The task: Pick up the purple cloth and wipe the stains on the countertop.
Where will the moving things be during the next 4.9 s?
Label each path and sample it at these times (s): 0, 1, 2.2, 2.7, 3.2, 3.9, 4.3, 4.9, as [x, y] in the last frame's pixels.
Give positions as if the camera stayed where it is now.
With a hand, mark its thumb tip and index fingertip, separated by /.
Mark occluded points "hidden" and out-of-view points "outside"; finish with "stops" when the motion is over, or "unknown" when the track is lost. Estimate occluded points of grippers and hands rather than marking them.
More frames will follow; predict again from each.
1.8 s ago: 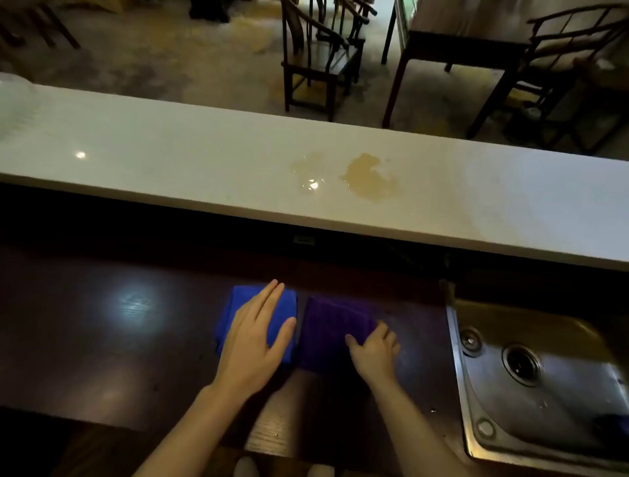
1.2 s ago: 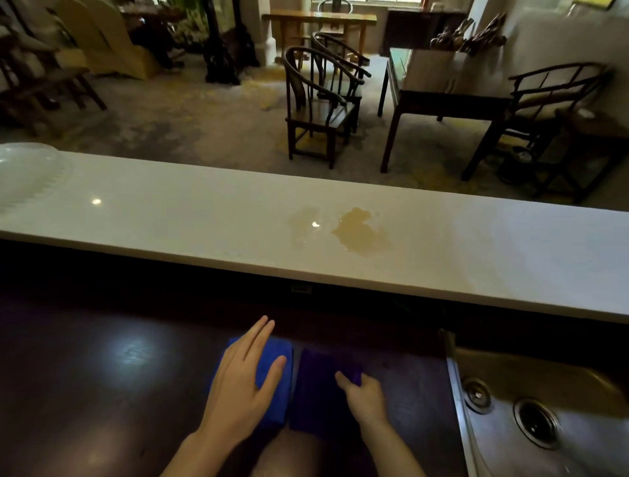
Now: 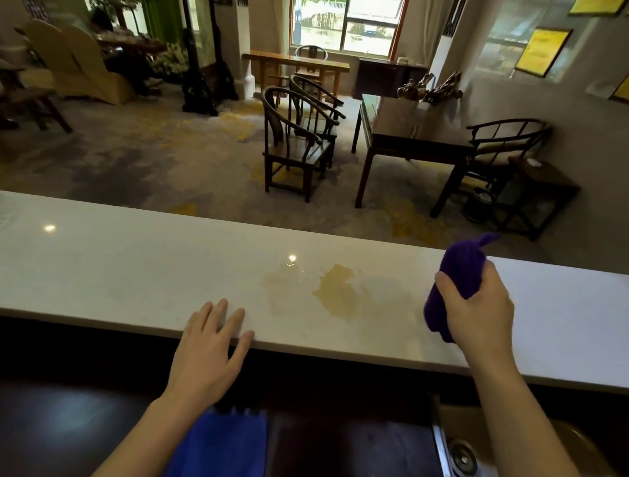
purple cloth: [457, 283] [294, 292] [396, 281] [321, 259] [266, 293] [412, 302] [402, 279] [303, 265]
right hand: [438, 274]/[461, 253] [268, 296]/[271, 292] [376, 276]/[387, 272] [294, 260]/[298, 255] [246, 313]/[244, 297] [391, 306]/[396, 296] [379, 273]/[382, 277] [277, 272]/[278, 266]

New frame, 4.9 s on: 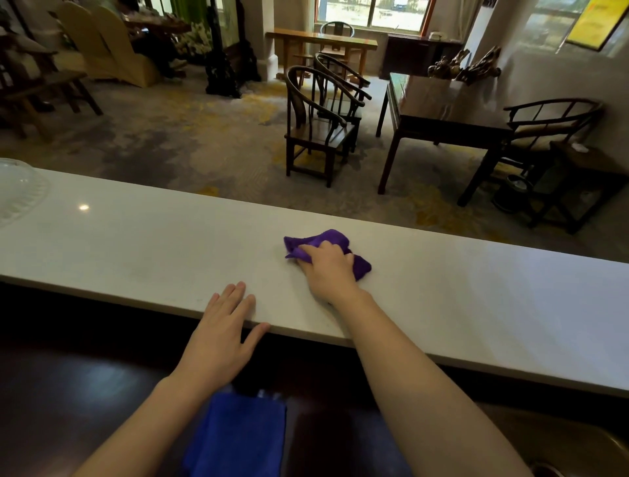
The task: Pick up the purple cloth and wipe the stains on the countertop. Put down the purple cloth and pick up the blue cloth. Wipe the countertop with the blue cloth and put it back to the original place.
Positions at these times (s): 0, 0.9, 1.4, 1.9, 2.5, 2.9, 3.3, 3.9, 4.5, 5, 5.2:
purple cloth: [327, 251] [303, 314] [336, 412] [342, 461] [334, 463] [332, 445] stops
blue cloth: [239, 436] [239, 436] [239, 436] [239, 436] [239, 436] [247, 442] [249, 451] [308, 392] [462, 294] [436, 274] [422, 270]
left hand: [265, 324]/[252, 294] [266, 326]/[256, 290] [302, 372]/[314, 359] [314, 432]/[318, 429] [304, 435]/[298, 421] [220, 447]/[201, 426] [218, 458]/[210, 439] [254, 391]/[253, 356] [267, 335]/[263, 321] [258, 328]/[261, 319] [258, 329]/[264, 318]
right hand: [300, 257]/[301, 251] [300, 313]/[286, 306] [369, 361]/[341, 356] [364, 444]/[360, 441] [357, 448]/[369, 430] [283, 447]/[300, 417] [247, 441]/[267, 437] [325, 385]/[326, 363] [492, 258]/[489, 254] [404, 274]/[416, 269] [385, 261]/[393, 254]

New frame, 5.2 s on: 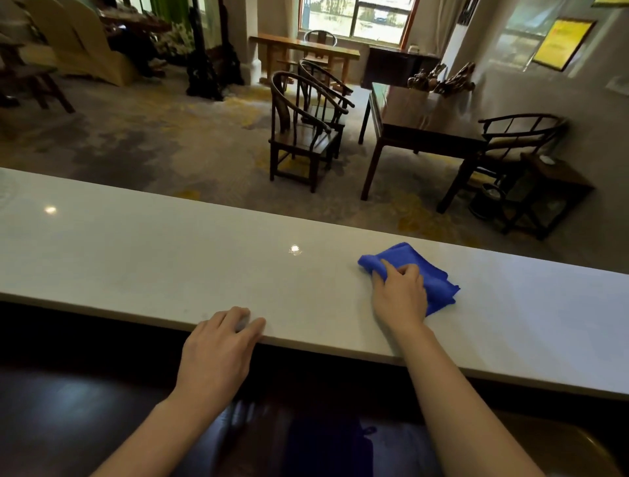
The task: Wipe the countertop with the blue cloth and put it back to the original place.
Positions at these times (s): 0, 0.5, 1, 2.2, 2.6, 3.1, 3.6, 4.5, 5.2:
blue cloth: [411, 276] [281, 263] [310, 270] [283, 307] [272, 266] [329, 246] [409, 264] [389, 315] [294, 267]
left hand: [249, 340]/[255, 328] [244, 345]/[258, 330] [250, 339]/[258, 329] [232, 344]/[226, 323] [237, 340]/[231, 311] [236, 335]/[230, 335] [234, 341]/[233, 336] stops
right hand: [377, 268]/[384, 261] [242, 273]/[252, 265] [280, 274]/[290, 272] [248, 317]/[258, 311] [241, 265]/[248, 263] [303, 243]/[310, 246] [385, 256]/[390, 254] [359, 310]/[364, 308] [263, 266]/[268, 259]

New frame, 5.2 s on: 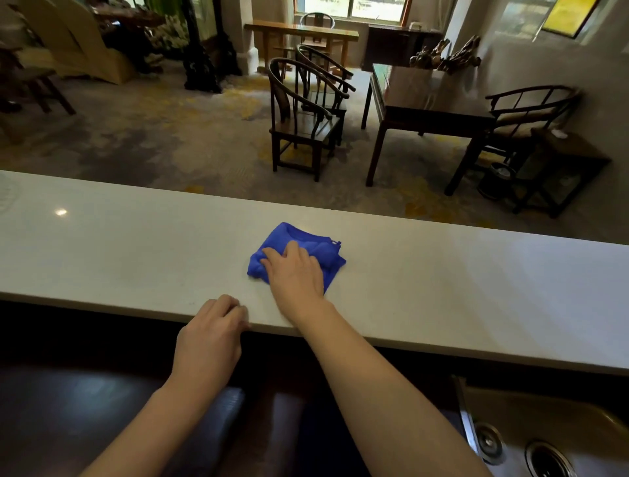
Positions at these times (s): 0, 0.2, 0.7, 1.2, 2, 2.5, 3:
blue cloth: [298, 256] [319, 242] [429, 253] [385, 316] [269, 456] outside [240, 460]
left hand: [237, 331]/[239, 328] [237, 332]/[239, 330] [234, 332]/[238, 333] [256, 344]/[258, 318] [244, 422]/[252, 418] [213, 459]/[213, 463] [220, 447]/[204, 429]
right hand: [265, 256]/[271, 249] [292, 244]/[298, 240] [403, 247]/[408, 245] [416, 285]/[394, 289] [305, 428]/[300, 414] [268, 468]/[273, 458] [266, 457]/[282, 437]

